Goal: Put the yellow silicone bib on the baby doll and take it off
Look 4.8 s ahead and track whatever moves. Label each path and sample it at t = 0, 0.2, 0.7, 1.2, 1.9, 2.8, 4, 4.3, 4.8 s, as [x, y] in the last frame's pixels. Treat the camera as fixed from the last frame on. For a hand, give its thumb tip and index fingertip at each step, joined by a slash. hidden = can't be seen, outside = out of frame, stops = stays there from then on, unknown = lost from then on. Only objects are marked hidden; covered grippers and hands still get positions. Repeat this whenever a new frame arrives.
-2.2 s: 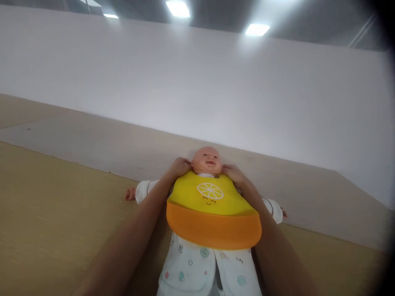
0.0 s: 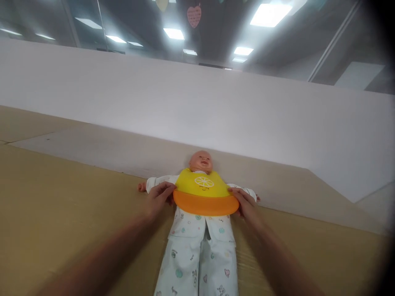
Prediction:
left hand: [174, 185]/[175, 190] [174, 184]/[175, 188] [174, 182]/[175, 186] [158, 184]/[157, 183] [152, 181]/[150, 189] unknown
right hand: [233, 190]/[228, 191] [233, 189]/[228, 191] [233, 191]/[227, 192] [258, 193]/[257, 196] [253, 196]/[259, 207] [260, 206]/[264, 204] [234, 243]/[231, 245] [235, 254]/[232, 243] [235, 241]/[233, 244]

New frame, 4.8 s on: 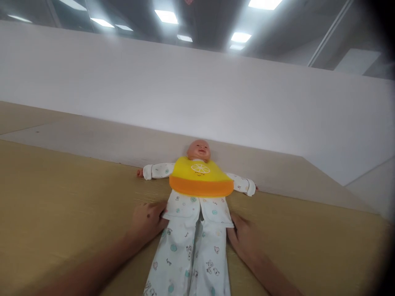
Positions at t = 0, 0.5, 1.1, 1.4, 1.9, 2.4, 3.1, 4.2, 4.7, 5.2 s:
left hand: [161, 215]/[162, 218] [163, 214]/[161, 222] [168, 215]/[156, 228] [167, 214]/[159, 223] [172, 215]/[178, 208] [179, 220]/[186, 218] [177, 225]/[183, 225] [188, 234]/[189, 240] [168, 191]/[174, 183] [168, 184]/[173, 173]
right hand: [229, 222]/[227, 224] [227, 224]/[229, 233] [230, 228]/[239, 244] [230, 227]/[239, 244] [227, 221]/[221, 212] [219, 225]/[213, 216] [217, 231]/[212, 233] [230, 233]/[221, 232] [233, 199]/[234, 184] [227, 195]/[223, 186]

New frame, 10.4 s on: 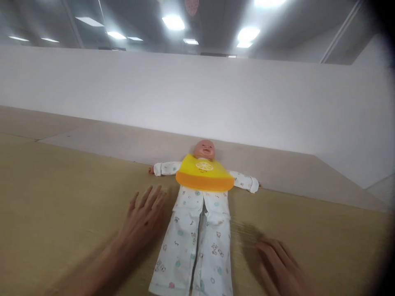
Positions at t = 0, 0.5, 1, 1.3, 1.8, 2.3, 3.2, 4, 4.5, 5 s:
yellow silicone bib: [205, 173] [205, 173] [205, 173] [205, 173] [205, 173] [205, 173] [205, 173] [205, 173] [205, 173] [204, 198]
baby doll in white pajamas: [203, 191] [203, 191] [203, 191] [203, 191] [203, 191] [203, 191] [203, 191] [203, 191] [203, 191] [202, 222]
left hand: [159, 211]/[166, 196] [175, 202]/[177, 187] [166, 192]/[167, 193] [171, 187]/[167, 193] [172, 186]/[170, 190] [170, 187]/[169, 191] [166, 172]/[161, 179] unknown
right hand: [261, 251]/[256, 244] [247, 212]/[245, 210] [255, 202]/[254, 204] [245, 200]/[250, 209] [242, 202]/[246, 207] [239, 202]/[244, 208] [245, 194]/[248, 200] [219, 155]/[216, 158] [213, 154]/[209, 157] [222, 161]/[216, 161]

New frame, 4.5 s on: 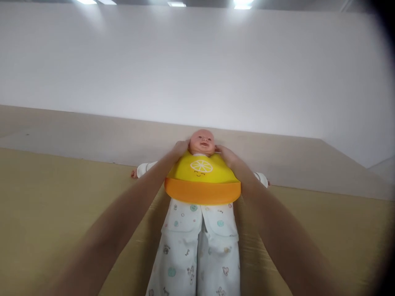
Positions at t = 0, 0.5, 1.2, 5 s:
yellow silicone bib: [202, 177] [204, 221] outside outside
baby doll in white pajamas: [201, 201] [203, 259] outside outside
right hand: [211, 148]/[206, 152] [225, 161]/[216, 159] [249, 238]/[231, 212] unknown

